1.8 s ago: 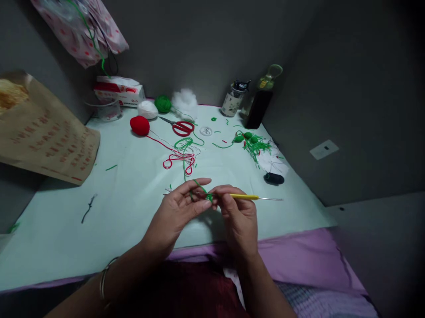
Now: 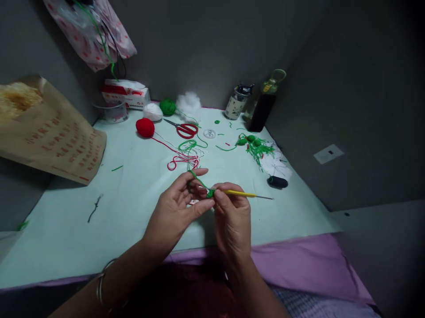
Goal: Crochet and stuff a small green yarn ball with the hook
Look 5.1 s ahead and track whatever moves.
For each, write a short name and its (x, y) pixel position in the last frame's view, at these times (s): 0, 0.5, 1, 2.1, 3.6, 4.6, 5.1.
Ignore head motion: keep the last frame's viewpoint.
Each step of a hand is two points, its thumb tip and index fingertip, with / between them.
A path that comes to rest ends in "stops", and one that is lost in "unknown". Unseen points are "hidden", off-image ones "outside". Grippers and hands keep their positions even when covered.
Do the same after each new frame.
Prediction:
yellow-handled crochet hook: (239, 193) (250, 201) (247, 233) (253, 203) (250, 207) (236, 238) (232, 237)
left hand: (214, 197)/(206, 172) (210, 196)/(206, 174) (208, 197)/(203, 174) (213, 196)/(214, 178) (213, 195)/(216, 180) (210, 194)/(210, 176) (216, 195)/(217, 178)
right hand: (214, 190)/(220, 190) (226, 192)/(219, 192) (216, 211)/(207, 201) (229, 193)/(222, 192) (225, 197)/(217, 195) (219, 209)/(209, 200) (220, 208)/(213, 198)

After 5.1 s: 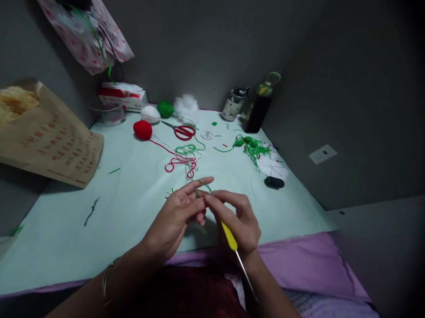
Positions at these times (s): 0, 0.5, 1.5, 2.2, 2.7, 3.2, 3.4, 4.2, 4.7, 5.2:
yellow-handled crochet hook: (229, 237) (256, 192) (250, 218) (258, 218) (257, 203) (265, 202) (250, 203) (217, 238) (249, 209) (258, 199)
small green crochet piece with stitch marker: (211, 199) (213, 199) (207, 196) (208, 198) (208, 200) (203, 195) (209, 199) (206, 196) (209, 201) (201, 195)
left hand: (213, 196)/(213, 179) (214, 194)/(216, 181) (210, 192)/(213, 181) (208, 193)/(207, 181) (212, 197)/(213, 181) (208, 193)/(210, 181) (212, 196)/(214, 183) (207, 194)/(205, 175) (211, 197)/(211, 181) (203, 189)/(202, 177)
right hand: (217, 208)/(210, 199) (237, 193)/(227, 193) (226, 203)/(217, 196) (229, 207)/(217, 201) (233, 198)/(224, 198) (234, 199)/(224, 197) (223, 199)/(214, 198) (210, 212)/(198, 201) (216, 205)/(207, 198) (239, 195)/(230, 195)

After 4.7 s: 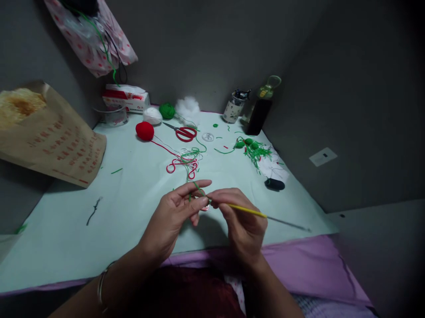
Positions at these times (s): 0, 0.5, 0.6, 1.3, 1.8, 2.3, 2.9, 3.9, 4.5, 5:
yellow-handled crochet hook: (248, 210) (257, 201) (265, 202) (261, 202) (258, 203) (252, 197) (257, 221) (259, 201) (257, 198) (257, 206)
small green crochet piece with stitch marker: (209, 201) (201, 196) (202, 195) (205, 199) (209, 201) (211, 203) (207, 201) stops
left hand: (212, 198)/(211, 182) (203, 190)/(203, 178) (204, 191)/(204, 182) (208, 193)/(207, 194) (214, 197)/(210, 185) (214, 198)/(206, 174) (208, 200)/(198, 167) (208, 192)/(208, 179) (208, 197)/(206, 183) (206, 200)/(206, 184)
right hand: (217, 206)/(208, 198) (238, 196)/(230, 196) (238, 196)/(230, 197) (237, 196)/(227, 197) (234, 198)/(226, 198) (231, 196)/(224, 197) (224, 211)/(215, 204) (231, 197)/(223, 196) (236, 196)/(225, 196) (231, 201)/(220, 199)

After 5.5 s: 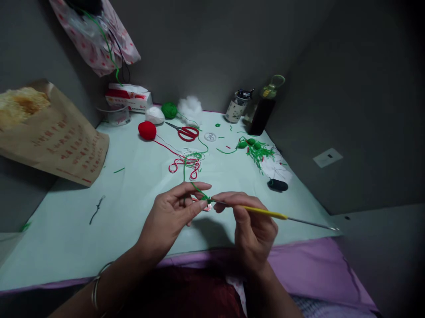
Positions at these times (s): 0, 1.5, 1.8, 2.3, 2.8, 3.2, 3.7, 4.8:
yellow-handled crochet hook: (264, 212) (237, 245) (254, 206) (254, 197) (243, 228) (265, 204) (252, 192) (262, 206)
small green crochet piece with stitch marker: (208, 201) (210, 203) (212, 207) (208, 206) (211, 203) (203, 194) (210, 200) (208, 196)
left hand: (208, 200)/(210, 188) (212, 202)/(210, 179) (214, 204)/(212, 181) (215, 206)/(217, 186) (213, 197)/(214, 182) (211, 193)/(213, 180) (213, 198)/(212, 180) (212, 195)/(209, 176)
right hand: (235, 206)/(226, 204) (216, 215)/(209, 207) (230, 202)/(222, 203) (241, 196)/(231, 200) (223, 206)/(214, 200) (232, 198)/(225, 194) (238, 192)/(229, 192) (235, 199)/(226, 198)

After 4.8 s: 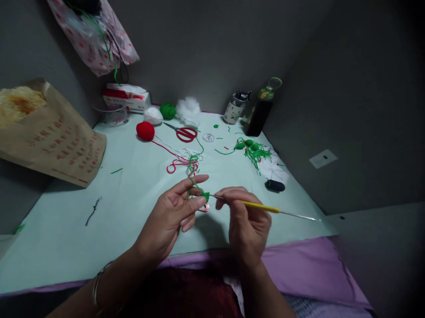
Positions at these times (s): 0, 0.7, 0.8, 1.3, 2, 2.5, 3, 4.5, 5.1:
yellow-handled crochet hook: (259, 207) (241, 219) (226, 231) (259, 204) (257, 211) (253, 214) (256, 197) (254, 209) (256, 197)
small green crochet piece with stitch marker: (206, 197) (207, 200) (205, 200) (204, 198) (205, 200) (210, 203) stops
left hand: (210, 195)/(208, 176) (211, 199)/(209, 179) (209, 196)/(208, 177) (209, 196)/(208, 182) (211, 200)/(209, 190) (214, 209)/(196, 169) (212, 205)/(200, 171) (214, 208)/(203, 174) (210, 207)/(205, 178)
right hand: (233, 199)/(224, 198) (215, 205)/(209, 196) (214, 206)/(209, 197) (234, 197)/(226, 196) (229, 204)/(223, 202) (224, 204)/(221, 201) (236, 198)/(230, 200) (227, 201)/(221, 200) (237, 197)/(229, 199)

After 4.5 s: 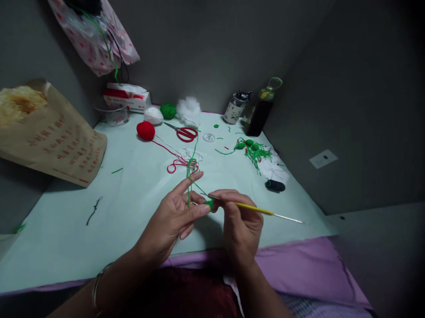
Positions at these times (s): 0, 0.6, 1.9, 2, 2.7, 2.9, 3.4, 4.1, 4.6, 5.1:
yellow-handled crochet hook: (254, 208) (256, 196) (263, 213) (261, 206) (261, 206) (264, 214) (249, 228) (254, 203) (249, 193) (250, 198)
small green crochet piece with stitch marker: (210, 205) (208, 204) (203, 197) (205, 200) (207, 202) (206, 203) (207, 200) (206, 200) (204, 203) (209, 202)
left hand: (214, 208)/(203, 174) (210, 206)/(205, 178) (207, 195)/(209, 182) (209, 197)/(209, 181) (209, 200)/(208, 183) (204, 201)/(205, 183) (210, 199)/(211, 181) (208, 196)/(207, 179) (207, 197)/(212, 183) (211, 203)/(208, 183)
right hand: (226, 200)/(221, 199) (237, 197)/(229, 199) (228, 204)/(221, 200) (231, 200)/(224, 200) (234, 202)/(225, 201) (232, 209)/(225, 205) (223, 210)/(215, 203) (227, 197)/(221, 196) (236, 191)/(228, 192) (229, 196)/(222, 196)

